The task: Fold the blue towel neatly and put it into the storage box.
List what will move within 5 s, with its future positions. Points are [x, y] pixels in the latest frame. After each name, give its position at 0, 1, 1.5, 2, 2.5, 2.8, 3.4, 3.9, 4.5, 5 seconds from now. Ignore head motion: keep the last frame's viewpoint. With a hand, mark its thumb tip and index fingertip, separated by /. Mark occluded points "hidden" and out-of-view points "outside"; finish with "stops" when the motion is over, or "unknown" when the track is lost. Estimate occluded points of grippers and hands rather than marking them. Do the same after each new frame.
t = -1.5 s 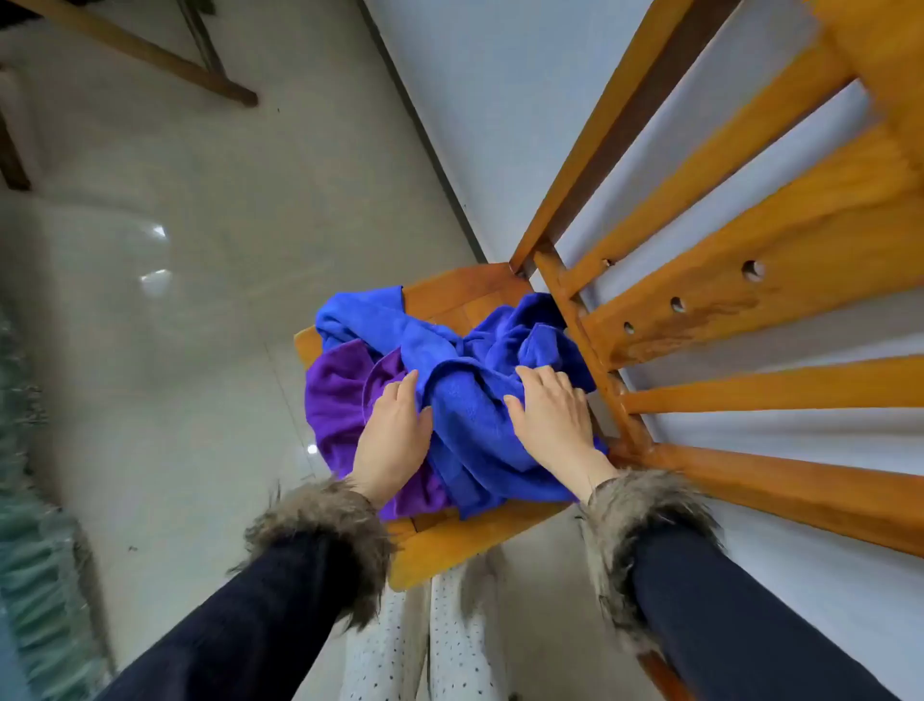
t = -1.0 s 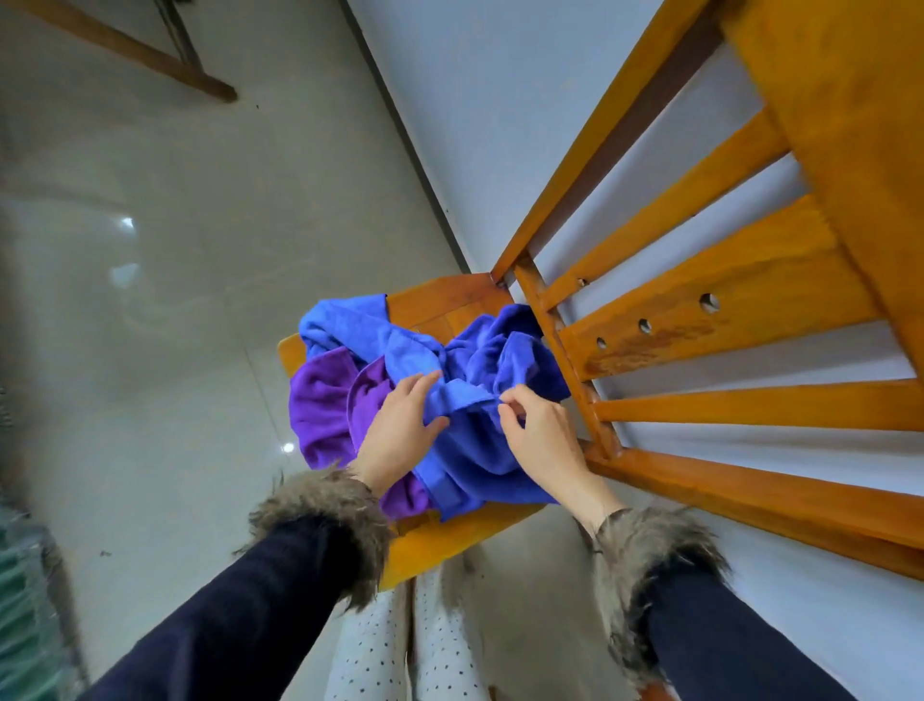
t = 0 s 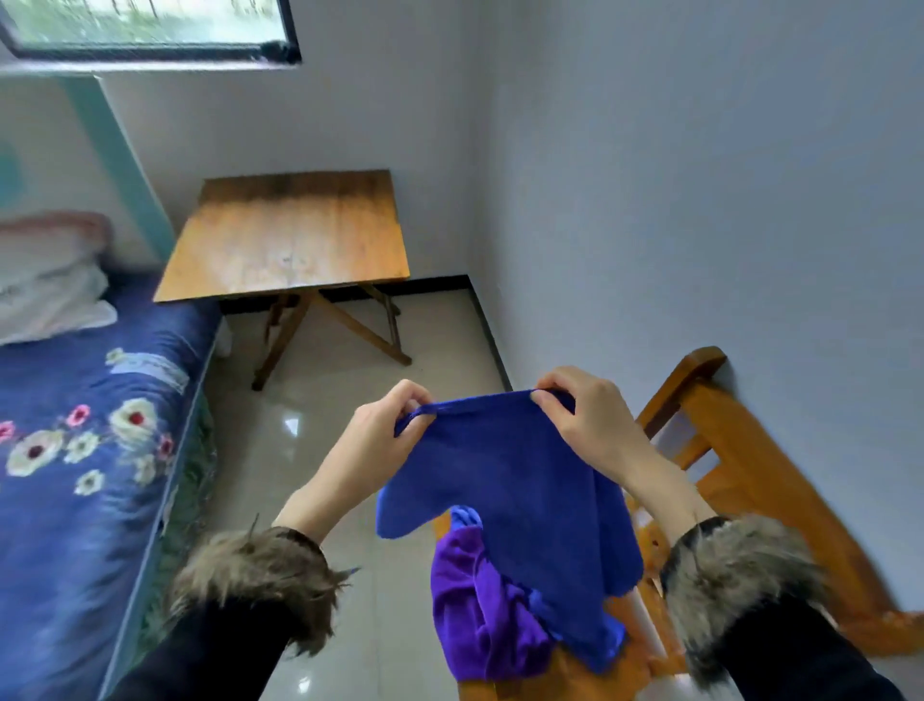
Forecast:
dark blue towel: [513, 491] [207, 283] [237, 166] [256, 174] [290, 193] [305, 217] [295, 218] [286, 228] stops
left hand: [430, 412]/[432, 413] [151, 205]/[140, 195] [172, 130]/[168, 123] [210, 153]/[211, 155] [253, 166]/[252, 169] [268, 189]/[268, 192] [245, 212]/[242, 211] [230, 211]/[233, 214] [219, 235]/[212, 238] [189, 220]/[184, 221]
right hand: [534, 391]/[529, 397] [278, 239]/[278, 246] [309, 146]/[308, 150] [316, 151]/[316, 155] [334, 164]/[337, 170] [346, 186]/[347, 191] [293, 211]/[301, 214] [289, 223]/[298, 217] [260, 230]/[268, 223] [260, 230]/[268, 222]

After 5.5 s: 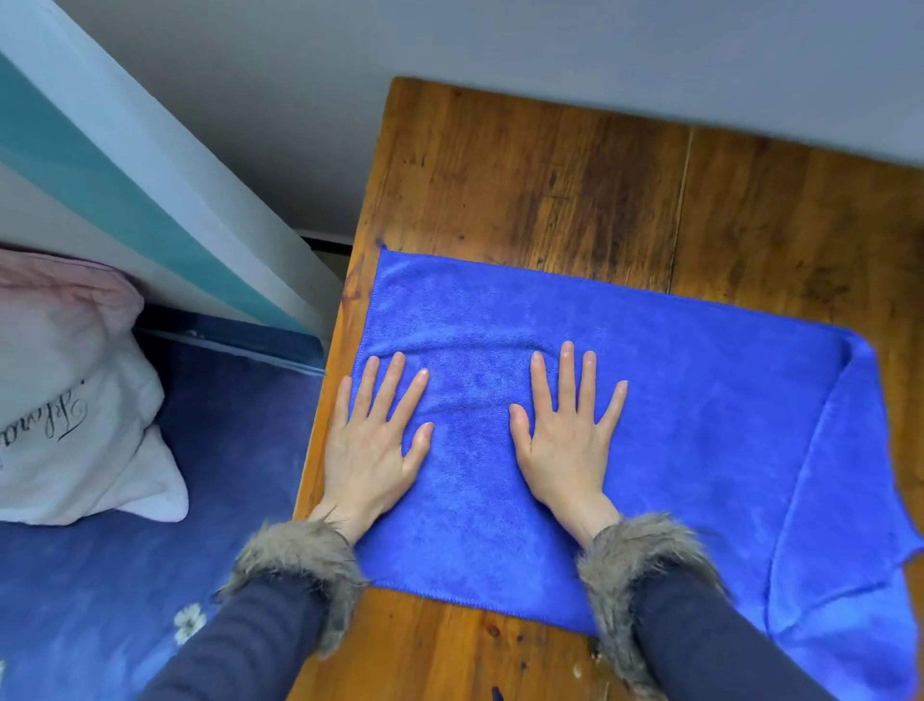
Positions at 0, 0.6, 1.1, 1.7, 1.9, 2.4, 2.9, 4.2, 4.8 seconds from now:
dark blue towel: [621, 463] [621, 463] [621, 463] [631, 477] [615, 474] [696, 506] [701, 521] [477, 482] [468, 474]
left hand: [423, 424]/[418, 373] [449, 419]/[442, 365] [698, 484]/[692, 434] [780, 545]/[739, 512] [797, 617]/[748, 563] [815, 567]/[829, 605] [763, 605]/[779, 628] [313, 571]/[314, 567] [323, 542]/[316, 550]
right hand: [520, 405]/[543, 356] [548, 413]/[562, 365] [870, 493]/[923, 482] [878, 518]/[890, 521] [890, 513]/[879, 499] outside outside [405, 271]/[402, 268] [373, 282]/[379, 287]

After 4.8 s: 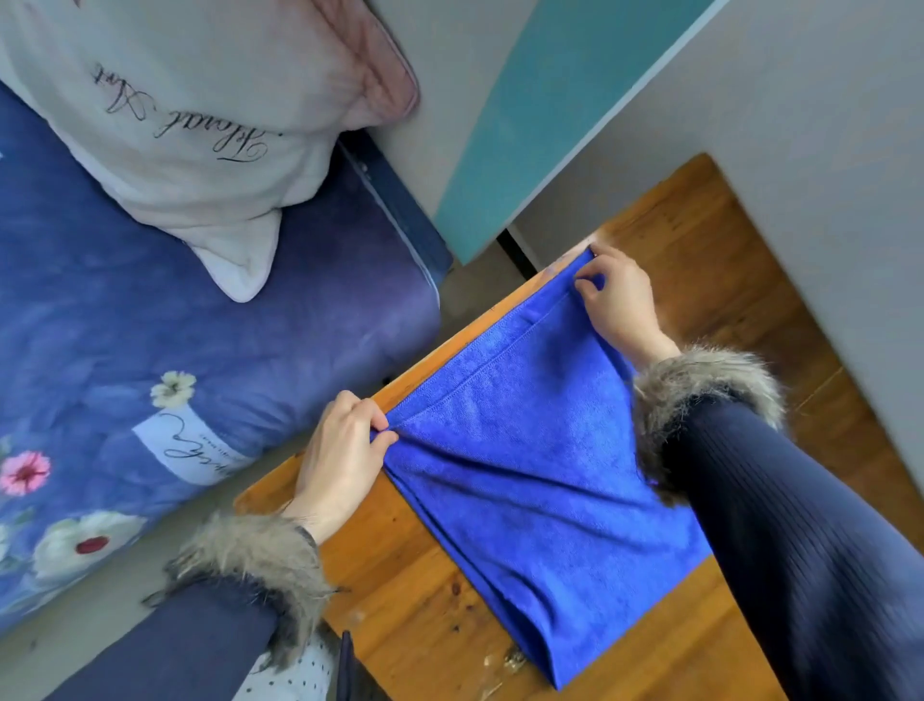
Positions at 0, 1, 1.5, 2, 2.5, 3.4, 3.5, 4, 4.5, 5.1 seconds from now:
dark blue towel: [541, 470] [645, 547] outside outside outside outside outside outside [809, 663] [659, 666]
left hand: [390, 428]/[382, 429] [451, 421]/[456, 431] [884, 508]/outside outside outside outside outside outside [574, 538]/[597, 558] [549, 528]/[549, 539]
right hand: [588, 281]/[582, 286] [923, 473]/outside outside outside outside outside outside outside outside outside

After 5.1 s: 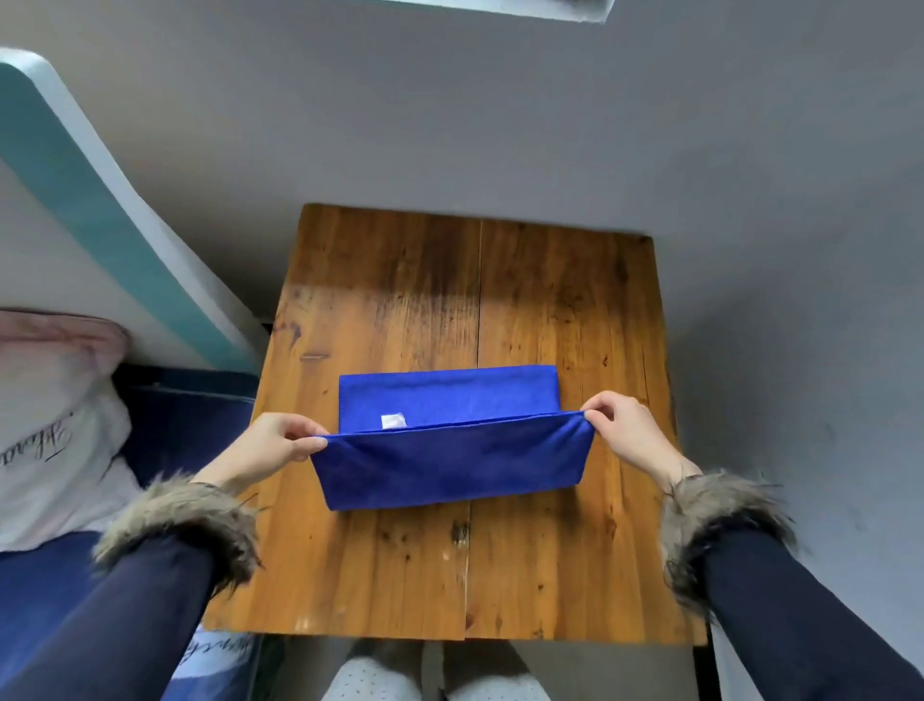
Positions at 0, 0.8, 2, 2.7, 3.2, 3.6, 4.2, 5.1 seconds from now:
dark blue towel: [452, 445] [451, 425] [453, 425] [460, 425] [454, 422] [491, 413] [509, 414] [508, 418]
left hand: [323, 440]/[329, 445] [348, 368]/[352, 369] [382, 433]/[377, 405] [344, 439]/[335, 441] [350, 436]/[354, 429] [452, 413]/[449, 392] [551, 409]/[547, 393] [512, 441]/[505, 407]
right hand: [588, 410]/[579, 415] [554, 363]/[547, 367] [492, 427]/[501, 393] [433, 430]/[439, 397] [432, 432]/[439, 399] [530, 419]/[522, 403] [571, 444]/[558, 440] [565, 433]/[560, 439]

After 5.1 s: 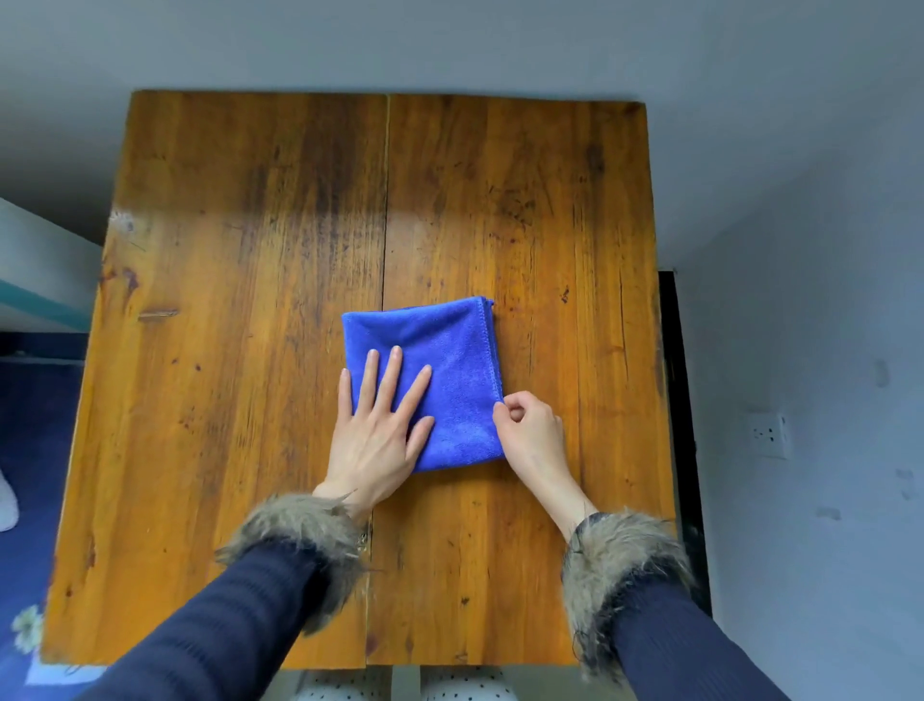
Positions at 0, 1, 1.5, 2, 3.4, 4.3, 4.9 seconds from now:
dark blue towel: [423, 384] [424, 384] [425, 386] [385, 410] outside outside outside
left hand: [426, 416]/[420, 368] [396, 364]/[388, 321] [365, 373]/[362, 379] [323, 404]/[330, 404] outside outside outside
right hand: [500, 402]/[494, 410] [462, 350]/[471, 312] [480, 355]/[488, 381] [444, 370]/[445, 377] outside outside outside

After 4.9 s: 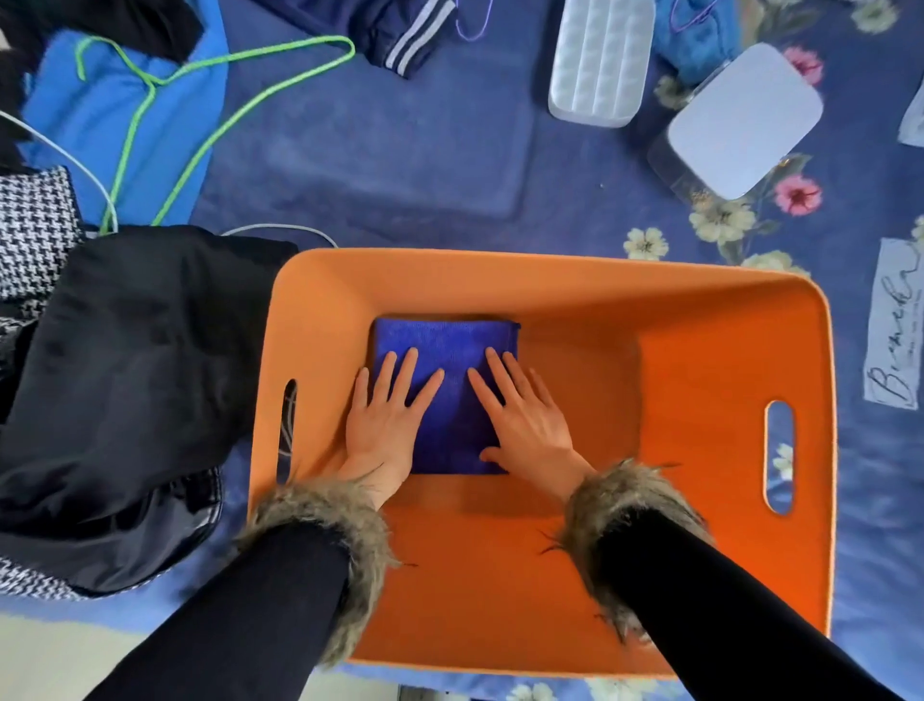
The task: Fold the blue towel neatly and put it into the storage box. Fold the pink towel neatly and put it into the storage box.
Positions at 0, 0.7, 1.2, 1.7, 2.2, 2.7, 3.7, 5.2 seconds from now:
left hand: [400, 439]/[436, 358] [394, 470]/[405, 440] outside unknown
right hand: [481, 448]/[473, 361] [490, 481]/[495, 449] outside unknown

